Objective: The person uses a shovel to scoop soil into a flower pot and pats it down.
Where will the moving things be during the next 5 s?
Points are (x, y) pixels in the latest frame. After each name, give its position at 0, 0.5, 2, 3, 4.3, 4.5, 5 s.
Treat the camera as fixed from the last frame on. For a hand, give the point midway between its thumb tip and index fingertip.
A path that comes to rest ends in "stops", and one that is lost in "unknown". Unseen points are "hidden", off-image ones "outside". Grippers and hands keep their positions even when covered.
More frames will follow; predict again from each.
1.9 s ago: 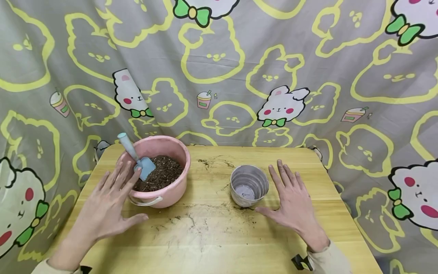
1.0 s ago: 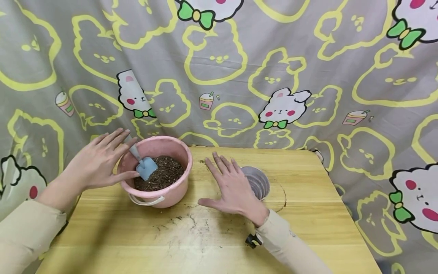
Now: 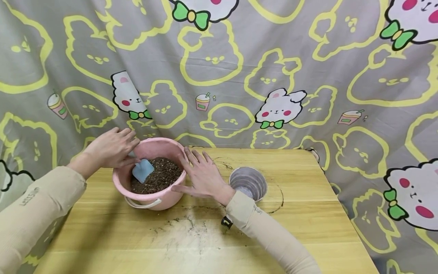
small light blue shovel: (136, 162) (135, 163) (134, 167) (150, 171) (143, 170) (140, 169) (136, 170)
left hand: (134, 154) (127, 157) (127, 163) (146, 171) (134, 165) (127, 164) (122, 166)

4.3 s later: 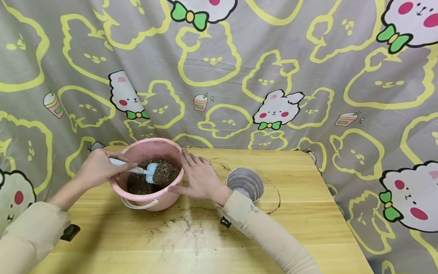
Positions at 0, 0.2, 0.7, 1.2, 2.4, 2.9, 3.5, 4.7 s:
small light blue shovel: (140, 170) (137, 169) (133, 170) (134, 167) (154, 163) (186, 169) (211, 173) (228, 176)
left hand: (131, 166) (124, 164) (118, 166) (117, 163) (139, 157) (173, 163) (205, 165) (227, 175)

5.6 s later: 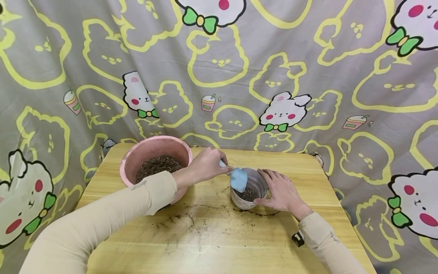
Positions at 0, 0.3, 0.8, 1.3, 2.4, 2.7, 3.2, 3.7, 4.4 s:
small light blue shovel: (233, 173) (232, 173) (217, 165) (188, 158) (136, 157) (133, 158) (135, 158) (147, 162) (157, 167)
left hand: (230, 169) (229, 170) (212, 160) (177, 149) (122, 152) (122, 153) (128, 155) (142, 157) (151, 166)
right hand: (257, 186) (257, 186) (255, 183) (236, 177) (182, 168) stops

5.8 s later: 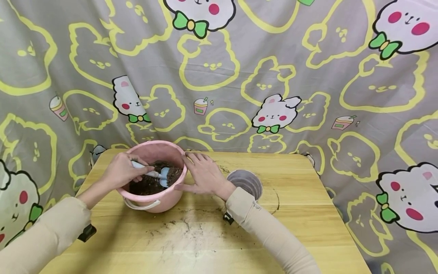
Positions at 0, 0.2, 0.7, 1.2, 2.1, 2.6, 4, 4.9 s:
small light blue shovel: (155, 174) (154, 173) (150, 172) (140, 168) (135, 167) (133, 168) (152, 163) (200, 169)
left hand: (149, 171) (148, 170) (141, 166) (127, 165) (121, 164) (120, 165) (138, 157) (193, 162)
right hand: (178, 172) (178, 173) (178, 172) (178, 172) (178, 173) (178, 172) (227, 174) (251, 185)

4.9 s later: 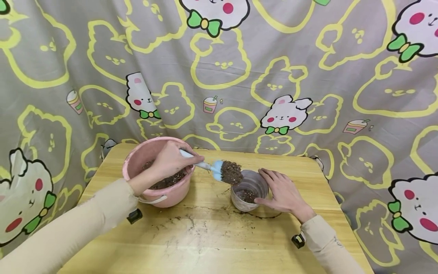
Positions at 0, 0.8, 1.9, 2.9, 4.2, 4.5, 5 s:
small light blue shovel: (209, 167) (229, 173) (232, 174) (219, 167) (158, 153) (150, 156) (141, 159)
left hand: (202, 159) (227, 167) (231, 168) (212, 159) (142, 147) (137, 149) (131, 152)
right hand: (258, 186) (259, 187) (259, 187) (259, 188) (214, 176) (198, 173) (188, 168)

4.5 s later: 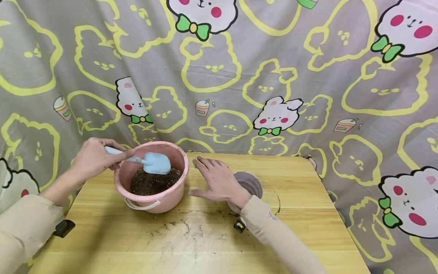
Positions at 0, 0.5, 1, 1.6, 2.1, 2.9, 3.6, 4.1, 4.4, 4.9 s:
small light blue shovel: (142, 161) (132, 164) (126, 163) (130, 163) (136, 166) (133, 166) (143, 171) (147, 175) (152, 174) (157, 173)
left hand: (128, 154) (122, 157) (117, 155) (126, 159) (131, 164) (129, 164) (136, 167) (142, 170) (146, 171) (152, 171)
right hand: (191, 176) (181, 171) stops

